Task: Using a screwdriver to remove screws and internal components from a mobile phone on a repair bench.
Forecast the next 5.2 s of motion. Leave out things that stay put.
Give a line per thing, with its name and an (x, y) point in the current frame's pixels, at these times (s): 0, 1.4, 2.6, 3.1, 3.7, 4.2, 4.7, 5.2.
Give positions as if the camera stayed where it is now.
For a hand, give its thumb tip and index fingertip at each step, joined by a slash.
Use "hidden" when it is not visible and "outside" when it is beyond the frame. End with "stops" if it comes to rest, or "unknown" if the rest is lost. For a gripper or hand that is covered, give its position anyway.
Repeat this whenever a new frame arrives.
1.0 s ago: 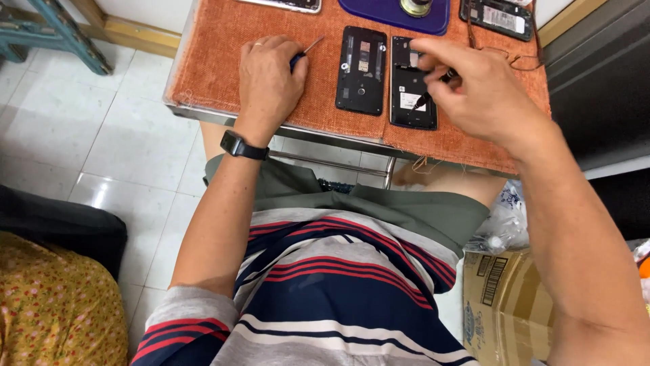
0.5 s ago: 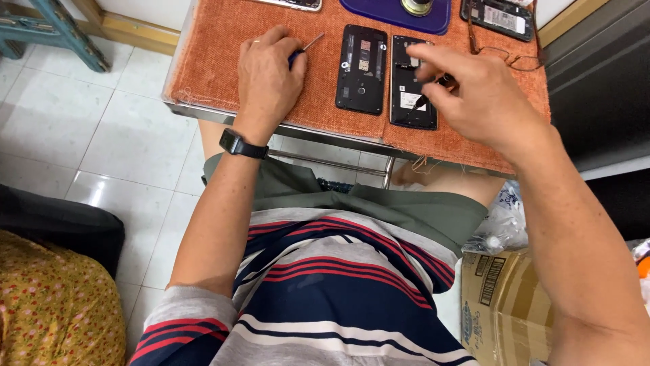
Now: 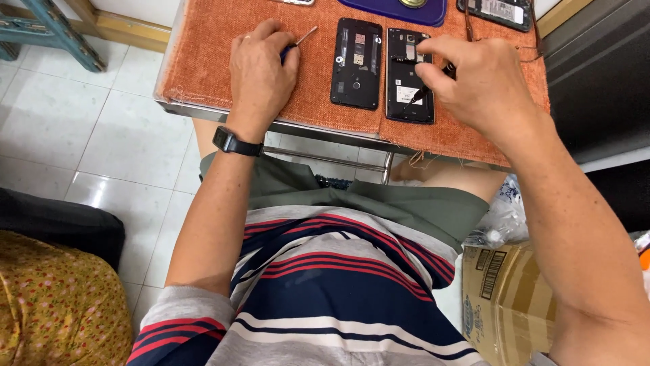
right hand: (423, 68)/(417, 47) (423, 66)/(414, 36) (431, 83)/(406, 26) (423, 77)/(412, 21) (428, 65)/(424, 39) (423, 67)/(417, 47) (427, 67)/(414, 36) (430, 75)/(411, 35)

